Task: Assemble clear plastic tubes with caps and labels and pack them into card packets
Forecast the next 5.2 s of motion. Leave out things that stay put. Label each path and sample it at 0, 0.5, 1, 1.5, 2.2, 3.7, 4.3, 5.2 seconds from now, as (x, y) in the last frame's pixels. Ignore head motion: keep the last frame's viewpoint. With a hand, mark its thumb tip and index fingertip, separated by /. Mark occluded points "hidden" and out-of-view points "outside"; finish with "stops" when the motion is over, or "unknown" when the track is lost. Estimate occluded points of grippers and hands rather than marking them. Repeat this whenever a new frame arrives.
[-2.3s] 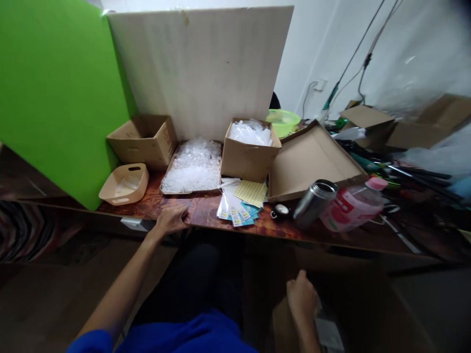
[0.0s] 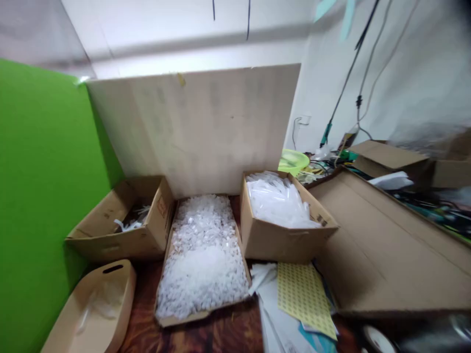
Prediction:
clear plastic tube: hidden hidden hidden (136, 299) (130, 288) (212, 311) (197, 332) hidden
small clear plastic cap: hidden hidden hidden hidden (206, 259) (222, 309) (210, 325) hidden

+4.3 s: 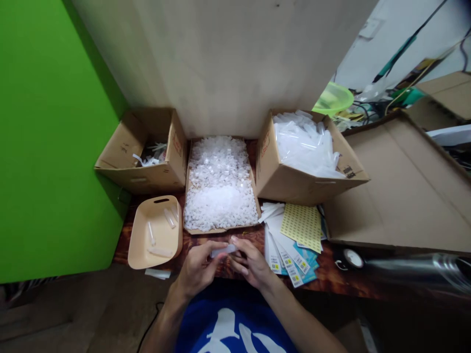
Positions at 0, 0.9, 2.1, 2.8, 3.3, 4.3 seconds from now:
clear plastic tube: hidden hidden (225, 239) (214, 239) (179, 232) hidden
clear plastic tube: (169, 218) (169, 218) (169, 218) (169, 218) (177, 220) (197, 226)
left hand: (224, 253)/(228, 248) (169, 215)/(171, 224) (217, 247)/(224, 236) (216, 235)/(218, 243) (174, 241)/(185, 233) (196, 229)/(201, 225)
right hand: (232, 237)/(238, 254) (237, 180)/(231, 178) (234, 228)/(236, 247) (229, 237)/(224, 240) (216, 222)/(219, 234) (206, 225)/(201, 221)

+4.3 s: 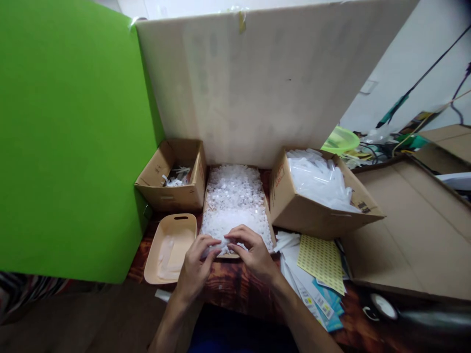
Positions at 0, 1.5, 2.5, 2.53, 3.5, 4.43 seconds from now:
clear plastic tube: (219, 245) (230, 272) hidden hidden hidden hidden
clear plastic tube: hidden hidden (174, 236) (178, 236) (224, 252) (226, 259)
small clear plastic cap: hidden hidden (245, 209) (245, 209) (235, 250) (233, 259)
left hand: (218, 248)/(223, 245) (215, 275)/(227, 272) (180, 236)/(183, 234) (184, 237)/(187, 234) (230, 251)/(225, 252) (210, 266)/(220, 260)
right hand: (228, 245)/(224, 240) (239, 263)/(241, 285) (245, 207)/(240, 206) (241, 209)/(237, 208) (235, 252)/(235, 247) (232, 242)/(239, 261)

